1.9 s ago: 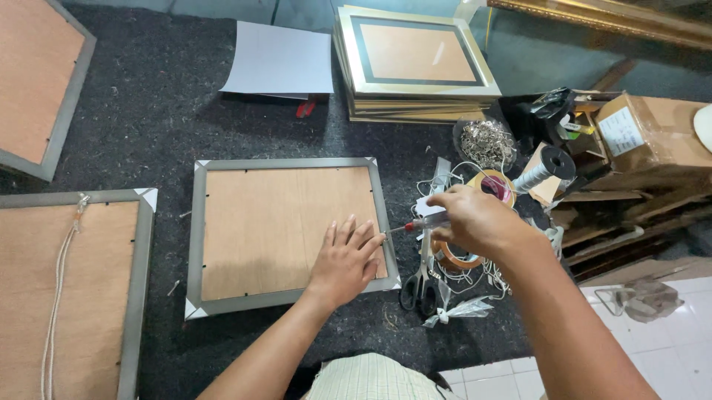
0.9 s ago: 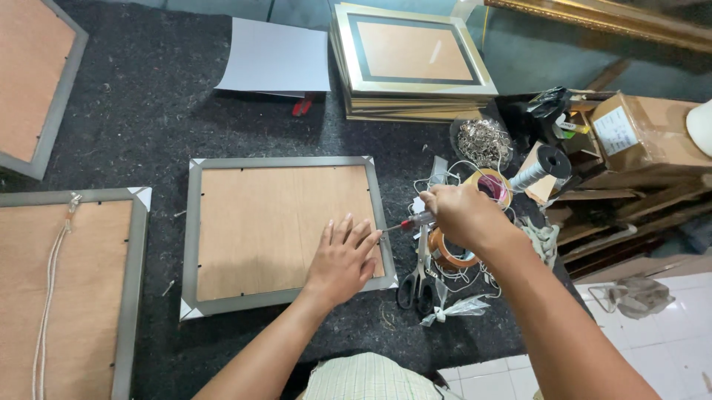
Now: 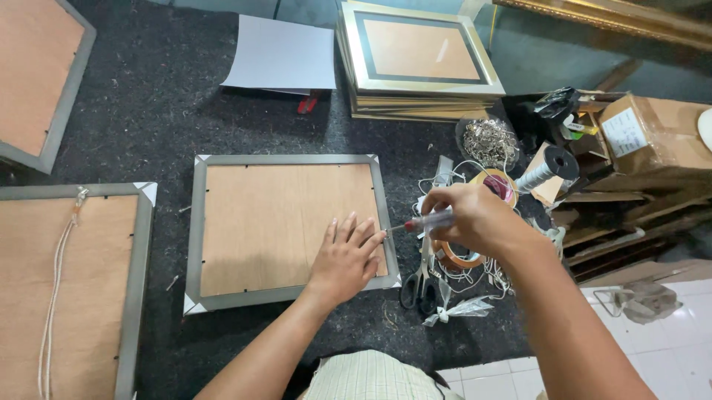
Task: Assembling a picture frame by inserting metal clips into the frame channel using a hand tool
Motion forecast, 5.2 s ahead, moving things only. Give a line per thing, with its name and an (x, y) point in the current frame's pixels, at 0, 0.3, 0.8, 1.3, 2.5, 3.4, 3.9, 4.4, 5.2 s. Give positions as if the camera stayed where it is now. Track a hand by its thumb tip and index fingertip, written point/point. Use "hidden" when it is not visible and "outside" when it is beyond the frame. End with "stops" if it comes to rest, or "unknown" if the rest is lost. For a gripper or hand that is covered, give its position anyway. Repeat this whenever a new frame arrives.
right hand: (432, 240)/(427, 218) (419, 204)/(426, 210) (435, 225)/(419, 215) (416, 197)/(419, 206) (436, 221)/(418, 213) (430, 198)/(451, 215) (436, 213)/(436, 211) (425, 220)/(418, 210) (428, 214)/(412, 209)

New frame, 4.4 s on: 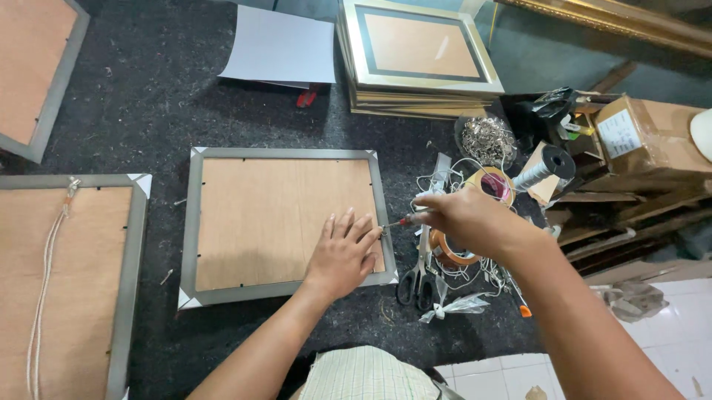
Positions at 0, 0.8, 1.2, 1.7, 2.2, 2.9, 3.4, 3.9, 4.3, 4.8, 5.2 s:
right hand: (426, 217)/(418, 207) (428, 211)/(411, 205) (433, 208)/(417, 212) (424, 216)/(418, 218) (420, 203)/(432, 215) (422, 197)/(449, 213) (422, 210)/(431, 213) (436, 223)/(430, 216) (418, 213)/(449, 201) (426, 197)/(462, 213) (424, 207)/(422, 205)

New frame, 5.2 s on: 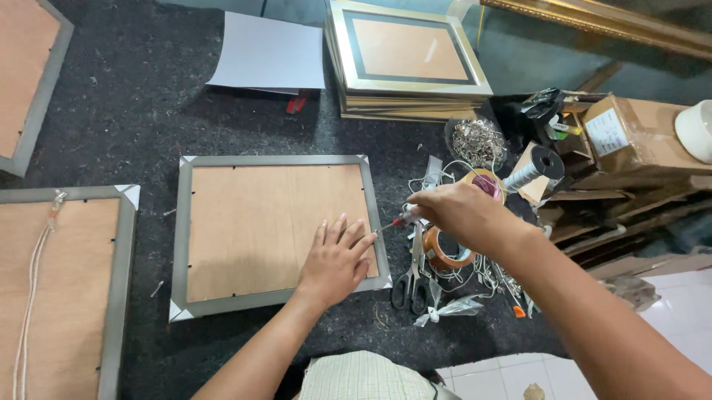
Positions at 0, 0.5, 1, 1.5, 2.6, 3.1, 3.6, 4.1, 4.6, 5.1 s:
right hand: (415, 210)/(412, 208) (423, 223)/(409, 221) (429, 217)/(419, 216) (419, 213)/(448, 223) (419, 204)/(437, 226) (424, 216)/(423, 217) (433, 227)/(413, 220) (423, 229)/(424, 214) (418, 213)/(402, 210) (420, 202)/(444, 218)

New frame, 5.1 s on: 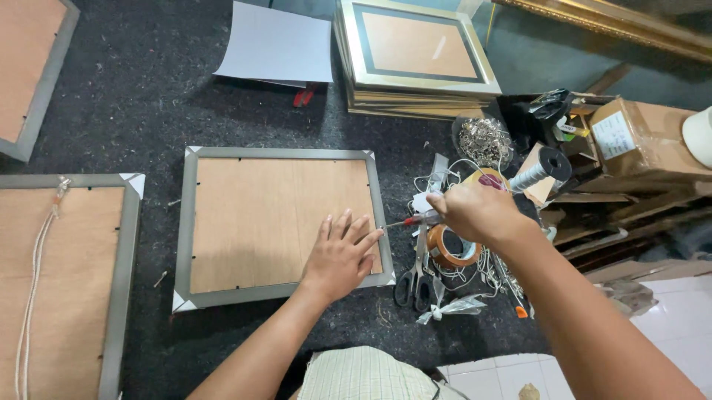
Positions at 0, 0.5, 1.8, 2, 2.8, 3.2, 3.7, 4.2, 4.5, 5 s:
left hand: (373, 261)/(380, 233) (373, 259)/(380, 232) (341, 239)/(358, 221) (378, 264)/(379, 232) stops
right hand: (429, 199)/(452, 216) (429, 209)/(425, 210) (420, 209)/(409, 205) (429, 217)/(413, 208) (440, 215)/(421, 208) (409, 194)/(426, 206) (427, 206)/(414, 202) (431, 212)/(415, 211) (430, 214)/(419, 208) (421, 217)/(417, 217)

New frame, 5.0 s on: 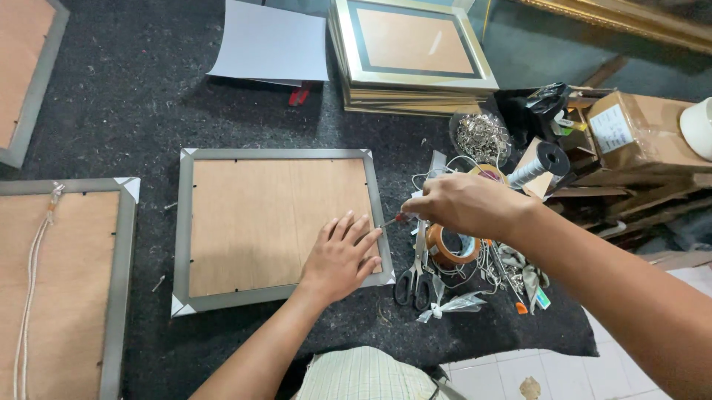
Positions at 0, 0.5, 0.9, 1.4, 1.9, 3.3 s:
screwdriver with clear and red handle: (408, 213) (412, 211) (416, 219) (411, 212) (412, 219) (428, 219)
right hand: (419, 214)/(416, 215) (436, 213)/(419, 207) (417, 214)/(440, 217) (430, 213)/(411, 206) (418, 206)/(432, 211) (451, 233)/(434, 211)

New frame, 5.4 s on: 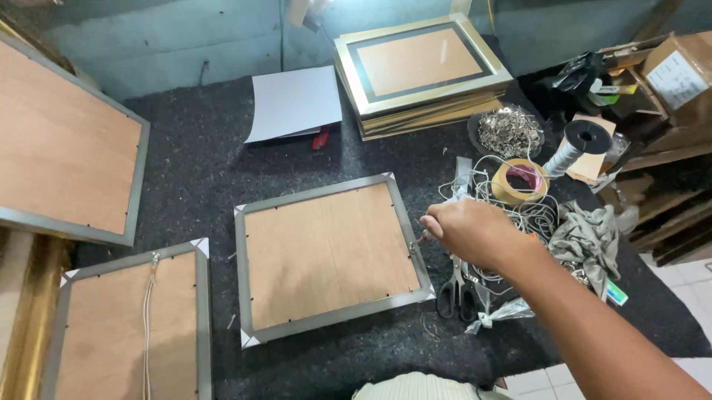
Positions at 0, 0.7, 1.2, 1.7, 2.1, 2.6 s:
right hand: (429, 221)/(435, 230) (426, 222)/(433, 232) (428, 223)/(431, 230) (451, 242)/(432, 234) (434, 214)/(453, 225) (434, 231)/(439, 230)

